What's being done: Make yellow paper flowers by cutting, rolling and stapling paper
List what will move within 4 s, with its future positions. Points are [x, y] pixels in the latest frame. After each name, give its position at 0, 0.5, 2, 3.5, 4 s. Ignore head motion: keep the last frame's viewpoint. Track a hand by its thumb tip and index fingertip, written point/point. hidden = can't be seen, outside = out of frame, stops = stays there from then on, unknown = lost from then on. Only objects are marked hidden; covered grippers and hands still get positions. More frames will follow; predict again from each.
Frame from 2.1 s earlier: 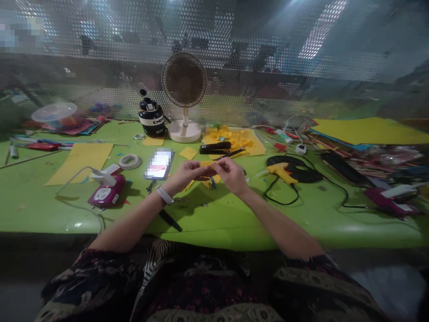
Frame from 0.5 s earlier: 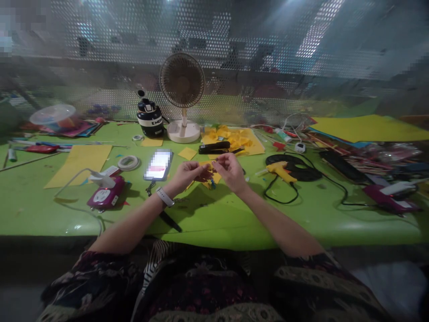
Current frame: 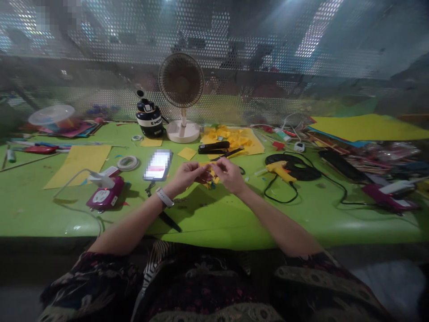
right hand: [210, 165]/[216, 171] [210, 163]/[217, 170] [205, 171]/[212, 176] [207, 174]/[205, 175] [207, 169]/[211, 168]

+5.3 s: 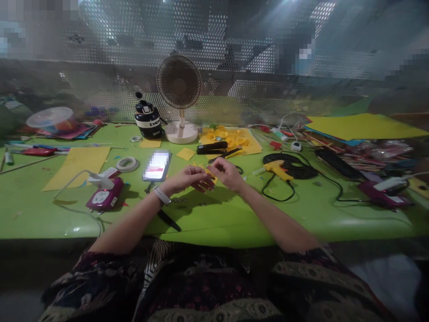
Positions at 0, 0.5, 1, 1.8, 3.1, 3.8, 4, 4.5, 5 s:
black-handled scissors: [239, 170] [239, 170] [239, 170] hidden [213, 168] stops
small folded yellow paper piece: [208, 172] [208, 171] [206, 171] [206, 167] [196, 156] stops
left hand: [210, 176]/[211, 181] [210, 172]/[210, 179] [209, 171]/[206, 177] [208, 168]/[204, 171] [195, 154]/[192, 158] stops
right hand: [206, 168]/[214, 172] [207, 166]/[215, 174] [206, 167]/[213, 174] [216, 164]/[219, 170] [205, 173]/[214, 172] stops

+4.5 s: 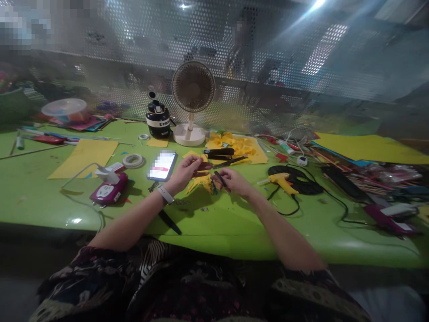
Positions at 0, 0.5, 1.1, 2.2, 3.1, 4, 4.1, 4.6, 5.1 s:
black-handled scissors: [218, 174] [219, 175] [219, 175] [217, 177] [235, 176] [237, 179] [248, 181] stops
small folded yellow paper piece: [204, 160] [205, 161] [205, 162] [204, 161] [199, 159] [200, 164] [201, 165] [211, 168] [212, 170]
left hand: [204, 158]/[201, 163] [204, 159]/[201, 164] [205, 159]/[202, 164] [203, 158]/[200, 163] [196, 158]/[197, 158] [202, 164]/[195, 145] [204, 166]/[196, 144] [205, 167]/[201, 148] [191, 178]/[185, 174]
right hand: [209, 178]/[218, 180] [209, 179]/[219, 180] [210, 177]/[218, 180] [209, 177]/[219, 181] [233, 178]/[240, 183] [232, 177]/[235, 176] [223, 170]/[224, 172] [212, 168]/[216, 172] [213, 169]/[217, 172]

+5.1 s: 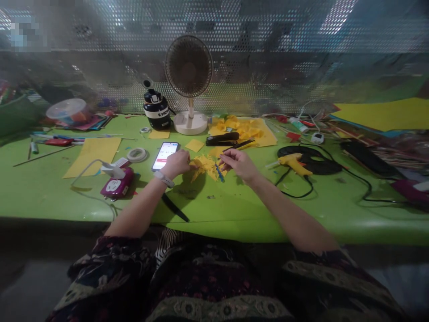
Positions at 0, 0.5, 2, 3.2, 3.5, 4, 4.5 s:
left hand: [196, 167]/[189, 163] [193, 165]/[199, 157] [210, 157]/[213, 155] [214, 162]/[215, 155] stops

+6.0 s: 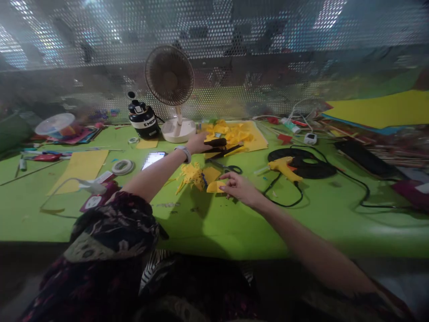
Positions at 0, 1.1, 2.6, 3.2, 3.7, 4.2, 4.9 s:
black stapler: [212, 145] [165, 191] [177, 200] [182, 200] stops
small folded yellow paper piece: [217, 186] [208, 187] [200, 195] stops
left hand: [211, 148]/[211, 136] [163, 196]/[165, 187] [177, 205]/[180, 194] [192, 175]/[193, 175] [197, 178]/[197, 173] stops
right hand: [220, 187]/[221, 181] [208, 191]/[210, 182] [198, 201]/[197, 191] stops

